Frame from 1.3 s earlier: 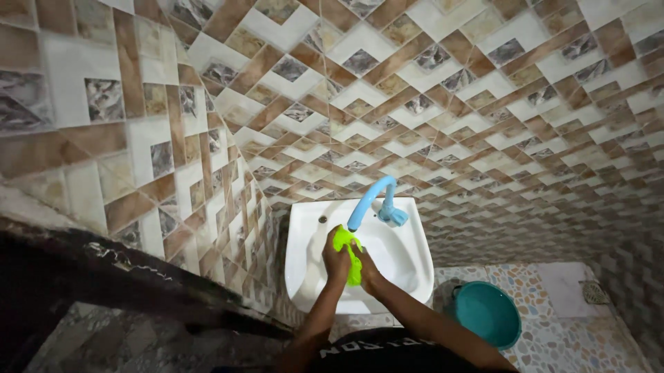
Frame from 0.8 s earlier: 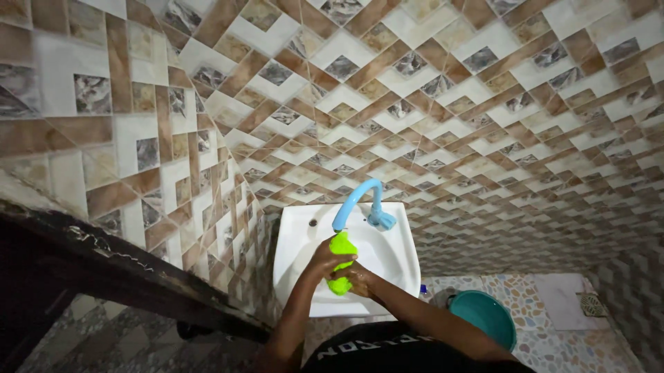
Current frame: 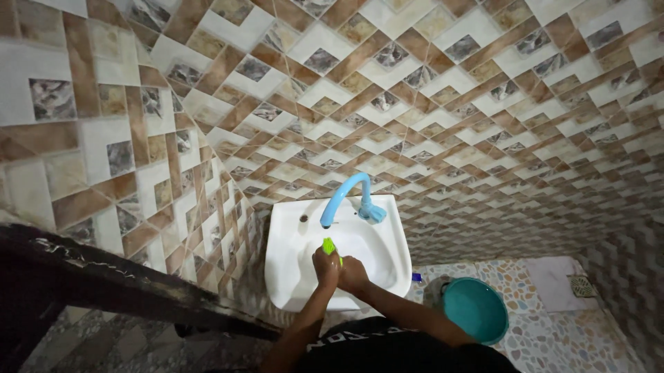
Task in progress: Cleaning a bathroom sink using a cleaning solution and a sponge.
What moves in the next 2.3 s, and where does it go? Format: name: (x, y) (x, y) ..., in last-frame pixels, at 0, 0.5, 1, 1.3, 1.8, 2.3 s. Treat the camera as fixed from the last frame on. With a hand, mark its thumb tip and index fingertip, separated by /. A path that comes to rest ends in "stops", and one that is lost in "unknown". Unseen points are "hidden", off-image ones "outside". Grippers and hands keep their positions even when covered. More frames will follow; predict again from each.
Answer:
neon green cleaning cloth: (331, 250) (328, 251) (323, 255) (325, 272) (329, 259) (334, 249)
left hand: (334, 248)/(333, 250) (327, 242)/(327, 251) (325, 242)/(321, 244) (315, 261)/(311, 252) (318, 246)/(320, 240) (330, 238)/(325, 228)
right hand: (330, 271)/(337, 269) (328, 275)/(334, 268) (327, 271)/(331, 258) (364, 237)/(356, 234) (381, 205)/(377, 210) (348, 228)/(332, 234)

